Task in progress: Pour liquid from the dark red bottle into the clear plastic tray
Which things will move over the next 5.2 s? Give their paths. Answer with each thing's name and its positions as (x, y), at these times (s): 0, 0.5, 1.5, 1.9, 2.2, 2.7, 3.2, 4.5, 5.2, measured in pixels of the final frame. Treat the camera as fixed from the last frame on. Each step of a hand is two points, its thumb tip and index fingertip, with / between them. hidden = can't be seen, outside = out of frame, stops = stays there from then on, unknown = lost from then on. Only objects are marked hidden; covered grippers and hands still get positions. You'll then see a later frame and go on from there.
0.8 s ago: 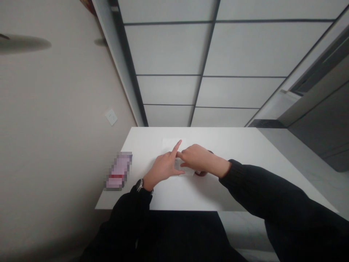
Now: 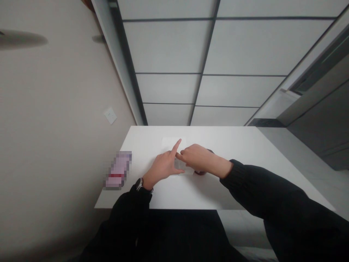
crumpled white tissue: hidden hidden hidden (240, 173) (245, 178) stops
clear square plastic container: (179, 164) (179, 164) (177, 163) (174, 164) (169, 166) stops
left hand: (183, 172)/(179, 140) (183, 172)/(180, 140) (182, 172)/(181, 142) (186, 169)/(181, 140) (152, 163)/(150, 153) (166, 175)/(161, 162) (173, 177)/(163, 162) (168, 177)/(160, 171) (168, 176)/(161, 170)
right hand: (187, 164)/(179, 156) (191, 163)/(181, 158) (200, 155)/(196, 147) (239, 184)/(235, 176) (209, 175)/(218, 159) (197, 171)/(205, 163) (196, 172)/(204, 164) (195, 174)/(207, 173) (194, 173)/(204, 173)

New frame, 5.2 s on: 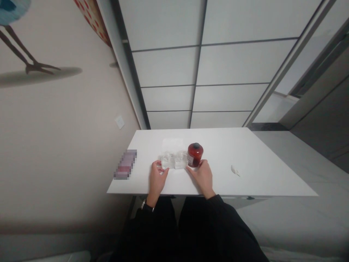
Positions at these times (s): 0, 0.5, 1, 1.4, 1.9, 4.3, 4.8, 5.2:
left hand: (167, 168)/(161, 163) (166, 169)/(161, 158) (163, 169)/(160, 158) (160, 172)/(158, 158) (158, 166)/(155, 159) (152, 163)/(153, 159) stops
right hand: (189, 165)/(198, 166) (181, 175)/(178, 170) (228, 178)/(232, 168) (220, 177)/(225, 167) (166, 192)/(163, 179) (196, 191)/(198, 175) (182, 192)/(190, 175) unknown

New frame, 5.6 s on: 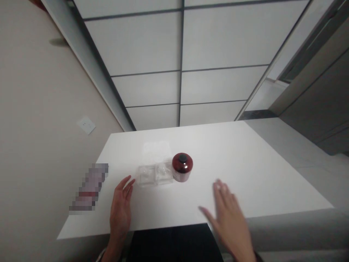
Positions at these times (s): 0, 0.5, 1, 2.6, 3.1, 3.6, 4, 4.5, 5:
crumpled white tissue: hidden hidden (207, 183) hidden hidden hidden (240, 169) stops
clear square plastic container: (147, 175) (147, 175) (147, 175) (147, 175) (147, 175) (148, 179) (146, 188) stops
white pump cap with tube: (146, 173) (146, 173) (146, 173) (146, 173) (146, 173) (147, 176) (146, 185) stops
left hand: (118, 189)/(126, 179) (116, 189)/(125, 179) (117, 188)/(126, 178) (121, 188)/(128, 179) (137, 195)/(132, 179) (150, 187)/(148, 173) (150, 195)/(147, 181) stops
right hand: (202, 211)/(214, 186) (185, 217)/(185, 192) (193, 208)/(202, 184) (234, 194)/(238, 178) unknown

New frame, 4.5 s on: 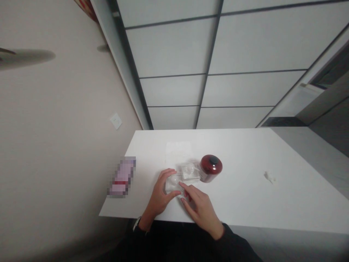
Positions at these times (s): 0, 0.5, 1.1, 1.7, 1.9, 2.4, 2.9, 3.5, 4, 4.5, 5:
white pump cap with tube: (173, 181) (173, 179) (173, 180) (174, 180) (174, 180) (172, 177) (173, 178) (173, 180) (174, 179) (175, 178) (169, 173)
left hand: (180, 191)/(175, 174) (180, 191)/(174, 176) (180, 191)/(172, 176) (181, 192)/(176, 174) (181, 191)/(176, 173) (178, 189)/(174, 172) (179, 189)/(173, 172) (180, 190)/(171, 174) (178, 189)/(171, 169) (175, 181)/(173, 168) (173, 177)/(166, 164)

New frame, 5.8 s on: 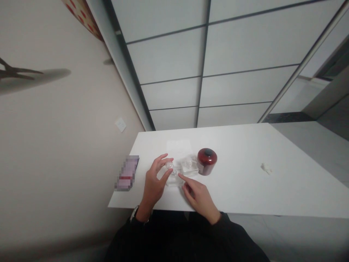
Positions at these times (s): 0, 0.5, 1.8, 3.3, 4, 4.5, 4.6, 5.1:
white pump cap with tube: (170, 165) (169, 163) (168, 163) (168, 161) (169, 162) (164, 156) (162, 146) (172, 143)
left hand: (171, 168)/(167, 156) (171, 167)/(167, 155) (170, 167)/(166, 155) (171, 165)/(168, 154) (171, 165)/(167, 153) (166, 156)/(161, 145) (164, 146)/(160, 136) (175, 143)/(176, 138)

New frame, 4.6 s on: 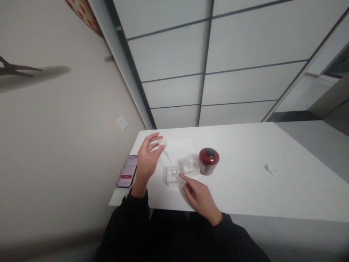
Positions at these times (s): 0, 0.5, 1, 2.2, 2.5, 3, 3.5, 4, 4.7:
clear square plastic container: (190, 164) (190, 164) (190, 164) (191, 173) stops
white pump cap with tube: (162, 145) (173, 142) (175, 145) stops
left hand: (165, 145)/(160, 135) (176, 141)/(177, 136) (187, 160)/(188, 149) (194, 180)/(193, 166) (192, 182)/(192, 167) (192, 182)/(190, 166) (192, 182)/(190, 165) (192, 182)/(189, 169) (192, 182)/(189, 166)
right hand: (185, 187)/(178, 175) (184, 186)/(178, 174) (194, 180)/(188, 171) (200, 180)/(193, 176) stops

